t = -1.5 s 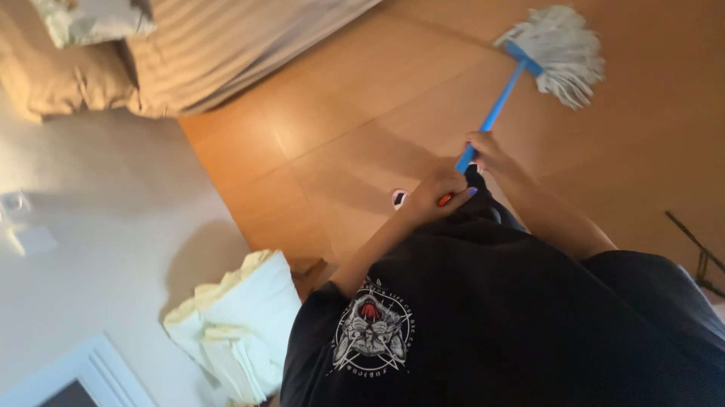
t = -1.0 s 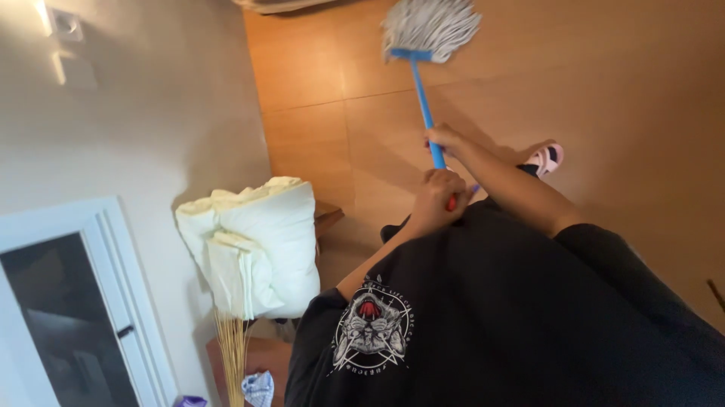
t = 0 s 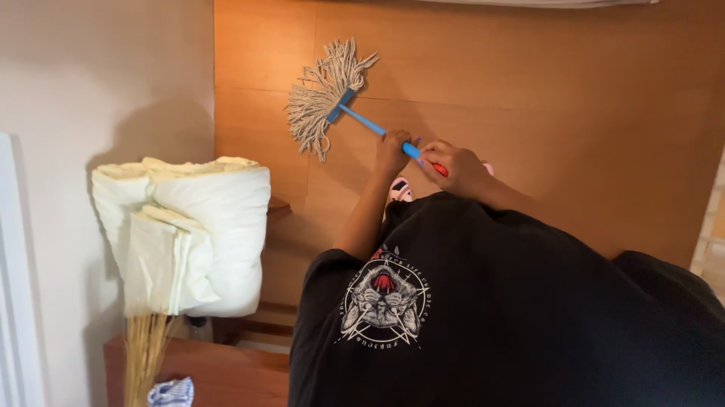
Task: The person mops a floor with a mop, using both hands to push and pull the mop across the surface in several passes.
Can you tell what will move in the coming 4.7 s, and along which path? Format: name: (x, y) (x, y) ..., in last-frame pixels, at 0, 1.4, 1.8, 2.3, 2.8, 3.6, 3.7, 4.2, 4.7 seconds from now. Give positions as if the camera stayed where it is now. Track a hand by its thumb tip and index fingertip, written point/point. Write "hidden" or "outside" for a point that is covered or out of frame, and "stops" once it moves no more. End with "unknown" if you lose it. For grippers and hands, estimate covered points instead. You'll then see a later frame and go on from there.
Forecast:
string mop with blue handle: (365, 121) (528, 108) (449, 132) (330, 166) (413, 84) (378, 97) (364, 104) (338, 128) (224, 52)
left hand: (421, 139)/(409, 144) (524, 156)/(518, 148) (485, 170)/(478, 169) (373, 169)/(363, 167) (434, 123)/(426, 118) (424, 103)/(416, 98) (410, 108)/(402, 103) (374, 111)/(367, 116) (283, 50)/(279, 60)
right hand: (423, 164)/(423, 159) (470, 186)/(490, 193) (560, 174)/(544, 188) (401, 181)/(410, 191) (417, 178)/(440, 178) (482, 57)/(473, 69) (457, 66)/(451, 74) (381, 49)/(393, 57) (271, 17)/(290, 15)

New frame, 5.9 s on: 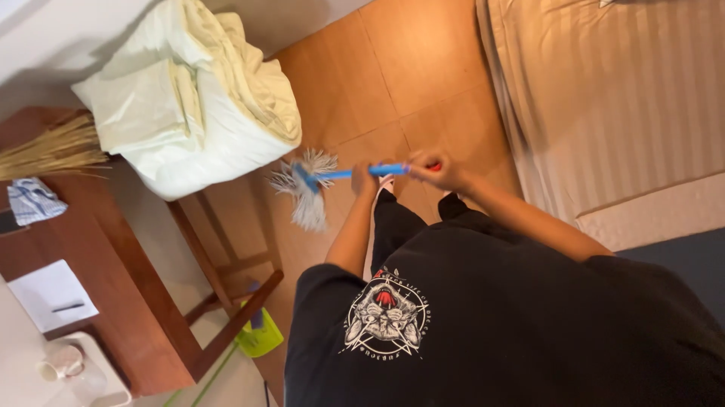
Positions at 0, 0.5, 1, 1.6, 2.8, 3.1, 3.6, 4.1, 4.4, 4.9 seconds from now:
string mop with blue handle: (338, 175) (468, 67) (439, 129) (379, 174) (296, 260) (298, 260) (279, 252) (216, 231) (254, 222) (262, 237)
left hand: (380, 164)/(373, 165) (501, 103)/(490, 100) (502, 144)/(496, 135) (436, 158)/(424, 158) (360, 235)/(351, 239) (366, 245)/(357, 248) (353, 263)/(338, 254) (334, 267)/(332, 265) (331, 257)/(332, 254) (320, 255)/(321, 250)
right hand: (410, 172)/(419, 180) (522, 162)/(532, 176) (577, 134)/(574, 165) (472, 176)/(476, 184) (359, 284)/(366, 291) (379, 297)/(370, 279) (353, 250)/(357, 253) (269, 224)/(266, 222) (337, 195)/(330, 191) (343, 203)/(344, 200)

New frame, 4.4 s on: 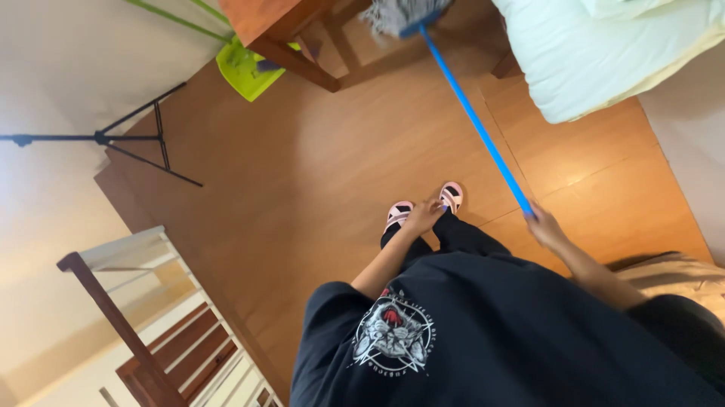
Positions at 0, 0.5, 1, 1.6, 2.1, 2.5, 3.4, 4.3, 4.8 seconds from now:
string mop with blue handle: (462, 99) (442, 110) (374, 59) (398, 106) (364, 54) (379, 88) (398, 111) (361, 211) (412, 179)
left hand: (445, 208)/(441, 204) (441, 192)/(440, 187) (396, 162)/(394, 160) (382, 142)/(383, 141) (399, 141)/(394, 114) (424, 157)/(423, 136) (459, 150)/(442, 148) (416, 208)/(409, 204) (460, 189)/(447, 191)
right hand: (521, 208)/(518, 195) (514, 217)/(513, 214) (433, 141)/(433, 140) (463, 194)/(466, 192) (404, 141)/(403, 142) (404, 190)/(409, 172) (474, 183)/(478, 212) (456, 227)/(458, 246) (470, 260)/(489, 281)

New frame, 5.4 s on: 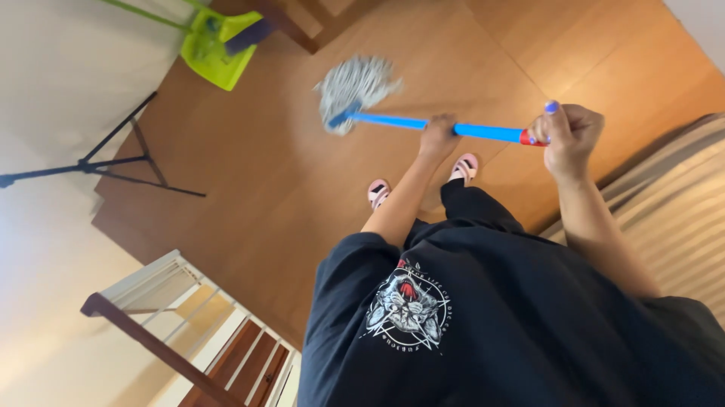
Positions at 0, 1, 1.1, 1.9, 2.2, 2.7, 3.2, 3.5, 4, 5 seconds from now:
string mop with blue handle: (402, 122) (419, 134) (428, 137) (431, 220) (546, 225) (554, 248) (416, 226) (478, 242) (563, 275) (511, 266)
left hand: (464, 129)/(453, 129) (454, 173)/(442, 171) (458, 176)/(447, 172) (474, 229)/(460, 224) (556, 259)/(543, 251) (554, 285)/(543, 278) (454, 233)/(445, 228) (501, 250)/(493, 248) (556, 295)/(546, 289) (525, 275)/(512, 270)
right hand: (548, 105)/(550, 138) (437, 229)/(442, 254) (435, 231)/(440, 255) (536, 287)/(530, 307) (594, 339)/(587, 363) (619, 376)/(605, 383) (515, 286)/(508, 299) (557, 333)/(551, 344) (586, 383)/(587, 405) (566, 380)/(561, 391)

